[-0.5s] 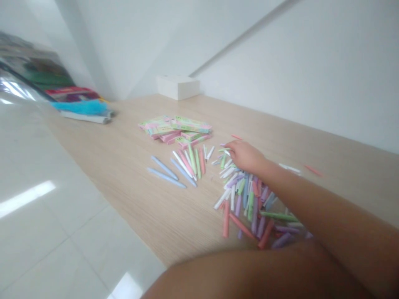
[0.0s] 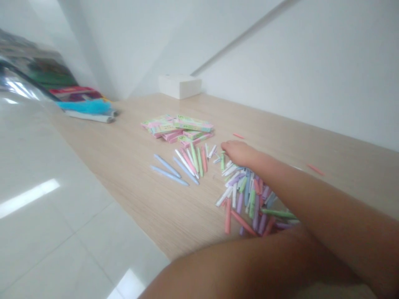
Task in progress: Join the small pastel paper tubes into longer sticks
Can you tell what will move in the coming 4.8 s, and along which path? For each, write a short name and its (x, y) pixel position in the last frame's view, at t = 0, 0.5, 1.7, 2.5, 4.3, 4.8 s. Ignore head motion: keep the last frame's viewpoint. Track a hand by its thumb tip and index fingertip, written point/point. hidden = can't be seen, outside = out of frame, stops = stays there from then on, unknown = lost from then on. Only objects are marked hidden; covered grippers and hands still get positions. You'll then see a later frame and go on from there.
short green tube: hidden hidden (383, 269) (369, 272) (383, 271) (379, 268)
right hand: (227, 152)/(224, 150) (312, 157)/(304, 164) (364, 261)/(345, 246) (352, 266)/(333, 251) (366, 268)/(350, 256) (361, 261)/(345, 252)

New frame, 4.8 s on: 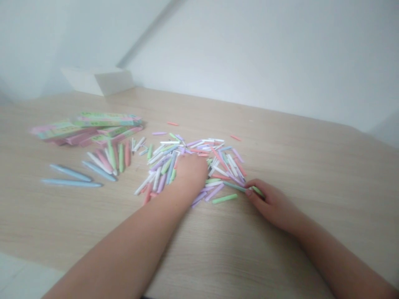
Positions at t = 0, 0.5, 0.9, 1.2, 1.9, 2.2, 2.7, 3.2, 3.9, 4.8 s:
long green tube: (225, 199) (225, 199) (225, 199) (225, 199) (225, 199) (225, 199) (225, 199) (225, 199) hidden (238, 188)
short green tube: (257, 191) (264, 184) (268, 190) (266, 176) (267, 180) (267, 182) (267, 182) (262, 186) (260, 198) (266, 199)
thin white insert: hidden hidden (239, 172) (242, 177) (240, 179) (240, 180) (239, 182) (240, 184) (245, 190) (247, 192)
left hand: (200, 166)/(199, 167) (216, 163)/(213, 165) (228, 177)/(225, 177) (230, 180)/(227, 181) (229, 181)/(226, 181) (229, 182)/(225, 181) (229, 182)/(226, 181) (230, 184)/(226, 183) (245, 191)/(242, 188) (237, 190)/(238, 188)
right hand: (248, 191)/(243, 190) (256, 182)/(249, 185) (268, 175)/(259, 179) (271, 171)/(268, 176) (262, 179)/(263, 176) (259, 181)/(261, 178) (260, 181)/(262, 178) (254, 186)/(254, 182) (249, 197)/(240, 195) (254, 197)/(251, 201)

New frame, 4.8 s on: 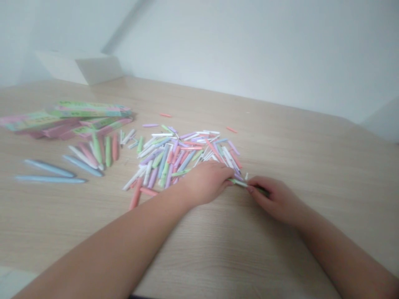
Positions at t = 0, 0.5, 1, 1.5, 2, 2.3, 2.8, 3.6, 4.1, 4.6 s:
long green tube: (233, 180) (237, 182) (236, 182) (239, 184) (237, 181) (238, 183) (239, 181) (236, 179) (224, 166) (230, 165)
short green tube: (261, 191) (257, 191) (258, 187) (250, 187) (255, 185) (251, 187) (250, 184) (252, 183) (245, 176) (244, 183)
left hand: (232, 183)/(233, 180) (238, 185)/(240, 183) (239, 187)/(240, 186) (239, 187)/(238, 189) (238, 184)/(239, 184) (240, 186)/(240, 186) (239, 184)/(240, 184) (236, 182)/(239, 181) (233, 163)/(232, 166) (225, 151)/(231, 158)
right hand: (249, 190)/(246, 193) (247, 190)/(243, 183) (248, 188)/(252, 183) (247, 185)/(253, 187) (249, 189)/(246, 183) (254, 183)/(254, 184) (253, 184)/(253, 191) (250, 188)/(249, 183) (253, 182)/(252, 182) (249, 185)/(246, 188)

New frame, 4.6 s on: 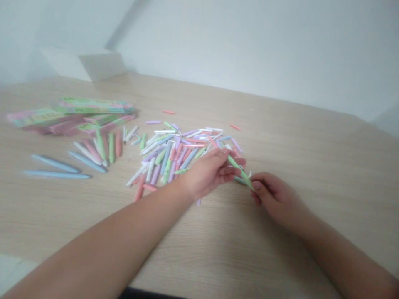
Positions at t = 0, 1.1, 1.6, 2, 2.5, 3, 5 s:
long green tube: (234, 163) (209, 152) hidden hidden hidden (61, 152) (61, 152)
short green tube: (247, 181) (219, 169) hidden hidden hidden (76, 161) (76, 161)
pile of pastel tubes: (186, 156) (186, 156) (186, 156) (186, 156) (186, 156) (186, 156) (210, 165)
left hand: (229, 149)/(235, 156) (203, 118)/(207, 136) unknown
right hand: (253, 183)/(249, 187) (233, 210)/(225, 188) (227, 214)/(218, 185) (254, 174)/(257, 152) (233, 125)/(235, 123) unknown

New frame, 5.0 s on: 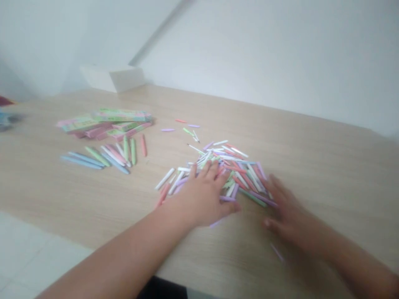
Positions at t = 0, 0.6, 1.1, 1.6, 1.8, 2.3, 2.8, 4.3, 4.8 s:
pile of pastel tubes: (219, 172) (215, 172) (208, 165) (207, 165) (207, 164) (205, 162) stops
left hand: (241, 204)/(231, 170) (229, 191)/(229, 169) (246, 204)/(253, 187) (232, 183)/(236, 181) (239, 185)/(246, 178) (228, 181)/(233, 177) (227, 182)/(231, 177) (235, 185)/(237, 179) (234, 186)/(237, 178)
right hand: (260, 217)/(261, 180) (246, 210)/(248, 177) (268, 166)/(272, 152) (252, 165)/(244, 153) (248, 169)/(238, 156) (256, 200)/(251, 190) (253, 192)/(248, 190) (256, 181)/(247, 178) (250, 185)/(242, 181)

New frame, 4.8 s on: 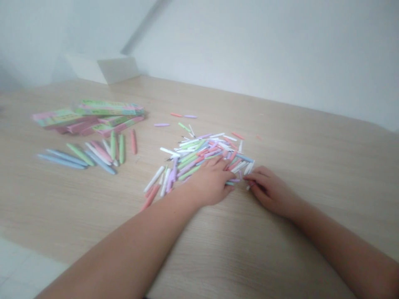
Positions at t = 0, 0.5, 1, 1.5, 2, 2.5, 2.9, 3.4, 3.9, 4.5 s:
short purple tube: hidden hidden hidden hidden hidden (257, 183) (257, 186) (258, 187) (259, 175) (261, 190)
left hand: (233, 188)/(236, 178) (225, 183)/(227, 177) (224, 175)/(231, 167) (231, 177)/(233, 173) (228, 177)/(234, 177) (234, 176)/(236, 174) (236, 178)/(237, 180) (238, 181)/(238, 183) (239, 179)/(243, 180) (244, 189)/(249, 184)
right hand: (250, 186)/(242, 181) (243, 181)/(235, 178) (237, 183)/(232, 181) (238, 185)/(232, 184) (249, 183)/(237, 176) (245, 182)/(241, 178) (246, 185)/(242, 182) (246, 185)/(241, 183) (250, 189)/(241, 185) (251, 190)/(244, 187)

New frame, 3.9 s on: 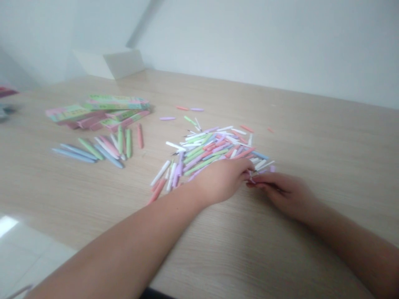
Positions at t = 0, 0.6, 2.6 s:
short purple tube: (271, 171) (273, 187) (218, 128)
long purple tube: (251, 176) (249, 178) (204, 139)
left hand: (248, 174)/(253, 176) (255, 185)/(260, 180) unknown
right hand: (260, 185)/(250, 181) (262, 187)/(254, 183) (205, 137)/(206, 135)

